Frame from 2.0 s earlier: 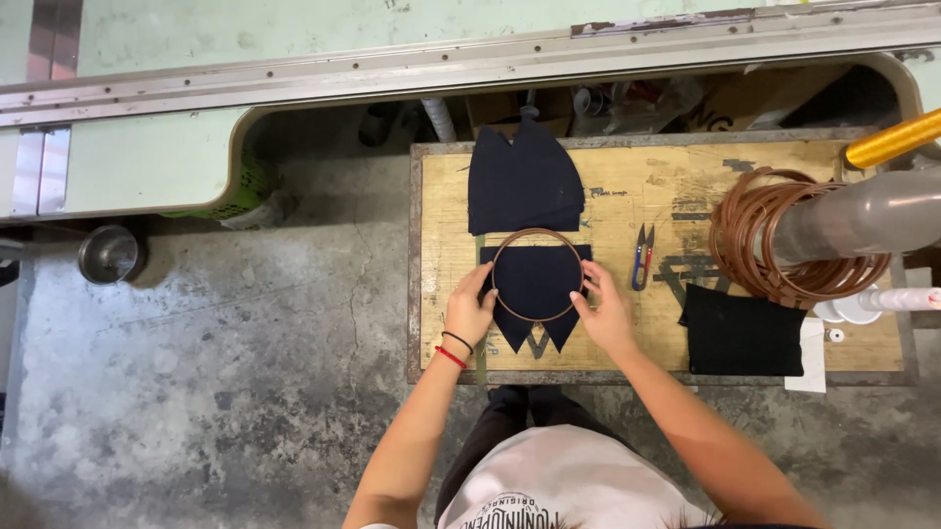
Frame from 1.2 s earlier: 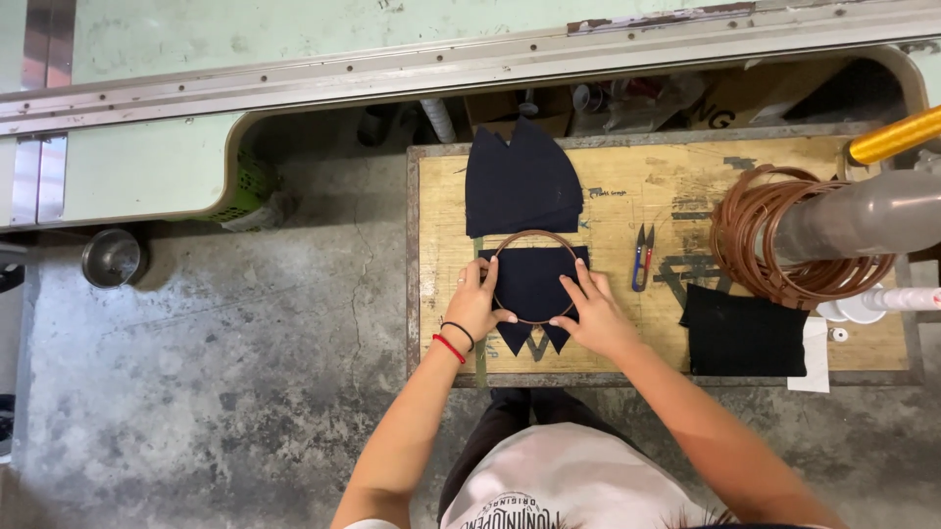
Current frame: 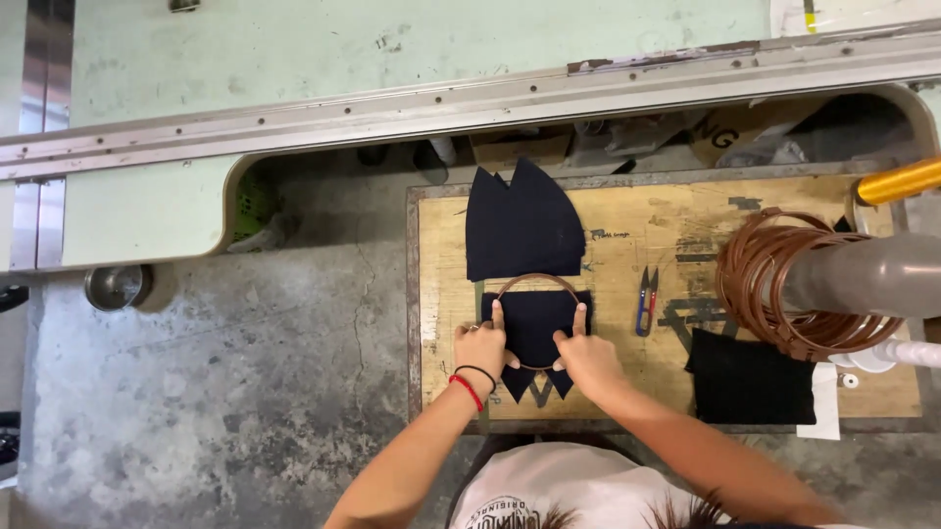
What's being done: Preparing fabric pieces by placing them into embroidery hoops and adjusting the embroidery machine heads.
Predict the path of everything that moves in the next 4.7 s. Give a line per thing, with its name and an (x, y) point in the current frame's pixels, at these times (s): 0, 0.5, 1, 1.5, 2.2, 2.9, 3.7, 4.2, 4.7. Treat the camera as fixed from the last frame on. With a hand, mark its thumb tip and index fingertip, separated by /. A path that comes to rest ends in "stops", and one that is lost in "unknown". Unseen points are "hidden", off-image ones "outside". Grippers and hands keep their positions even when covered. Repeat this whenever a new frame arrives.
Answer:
brown embroidery hoop with navy fabric: (537, 325) (531, 324) (533, 320) (558, 356) outside outside outside outside outside
blue and red thread snips: (647, 303) (647, 303) (651, 294) (719, 393) hidden hidden hidden hidden hidden
left hand: (517, 369)/(495, 305) (516, 370)/(493, 305) (519, 350)/(478, 304) (534, 344)/(543, 318) outside outside unknown
right hand: (560, 366)/(560, 340) (557, 370)/(560, 343) (642, 325)/(644, 286) (712, 420)/(724, 390) outside outside outside outside outside

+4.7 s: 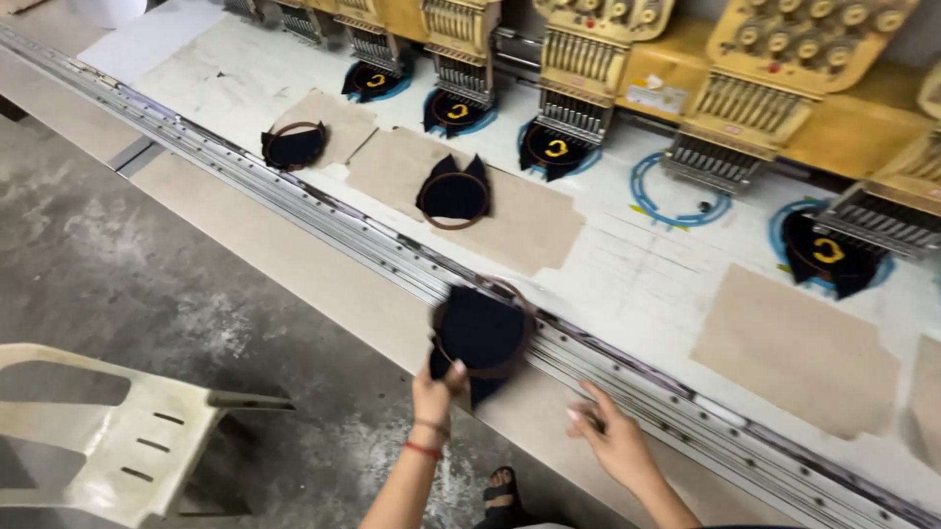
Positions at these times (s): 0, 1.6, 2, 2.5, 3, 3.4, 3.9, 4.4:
brown embroidery hoop with navy fabric: (482, 331) (456, 195) stops
left hand: (467, 365)/(458, 350) outside outside outside outside outside outside outside
right hand: (574, 417)/(582, 383) outside outside outside outside outside outside outside

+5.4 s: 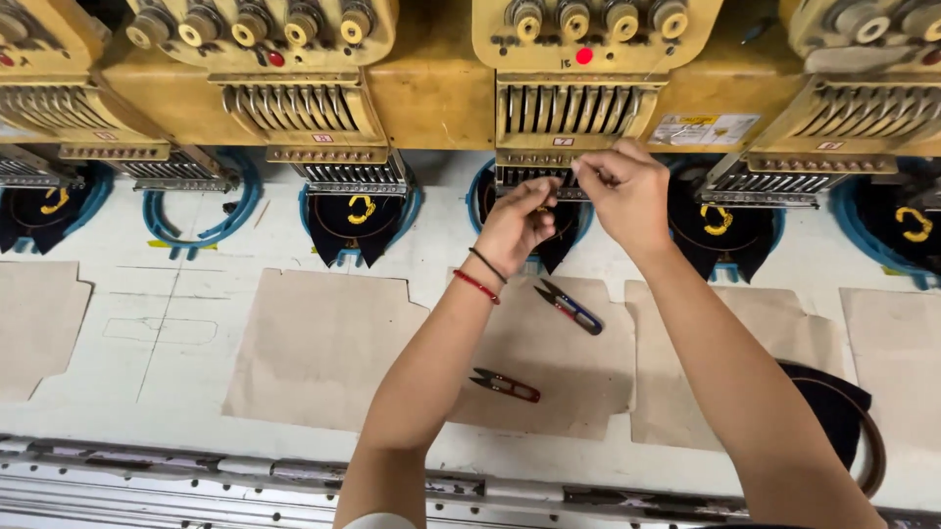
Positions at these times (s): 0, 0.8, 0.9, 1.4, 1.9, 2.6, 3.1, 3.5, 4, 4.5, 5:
left hand: (549, 185)/(561, 184) (545, 166)/(559, 169) (545, 165)/(553, 168) (548, 258)/(547, 262) (542, 203)/(550, 202) (546, 199)/(549, 201) (534, 237)/(535, 238) (527, 217)/(533, 217) (537, 208)/(537, 210) (536, 210)/(532, 216) (534, 211)/(541, 205)
right hand: (578, 164)/(575, 164) (573, 157)/(571, 160) (571, 157)/(571, 161) (553, 275)/(549, 262) (563, 192)/(561, 187) (564, 194)/(561, 192) (579, 206)/(566, 190) (556, 222)/(555, 225) (552, 204)/(550, 203) stops

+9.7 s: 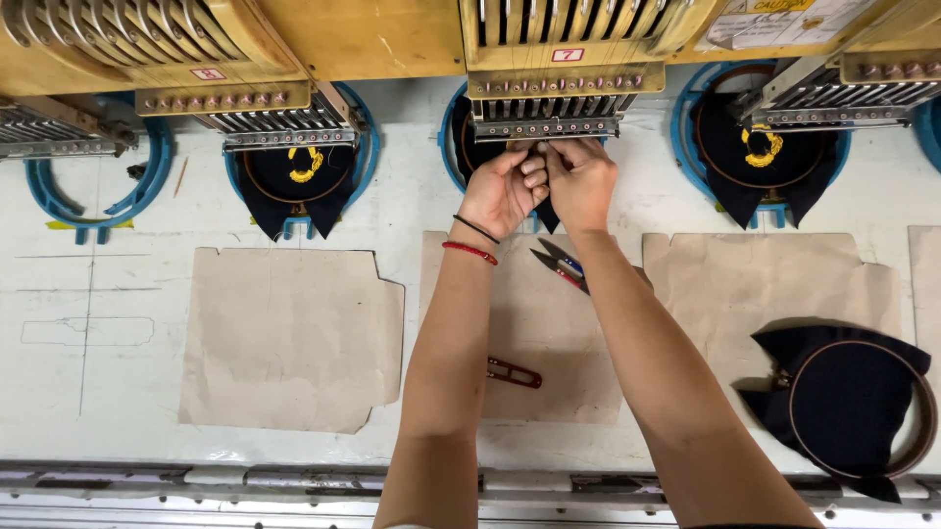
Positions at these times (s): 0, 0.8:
left hand: (528, 148)/(524, 152) (512, 132)/(507, 144)
right hand: (548, 144)/(545, 145) (548, 175)/(547, 166)

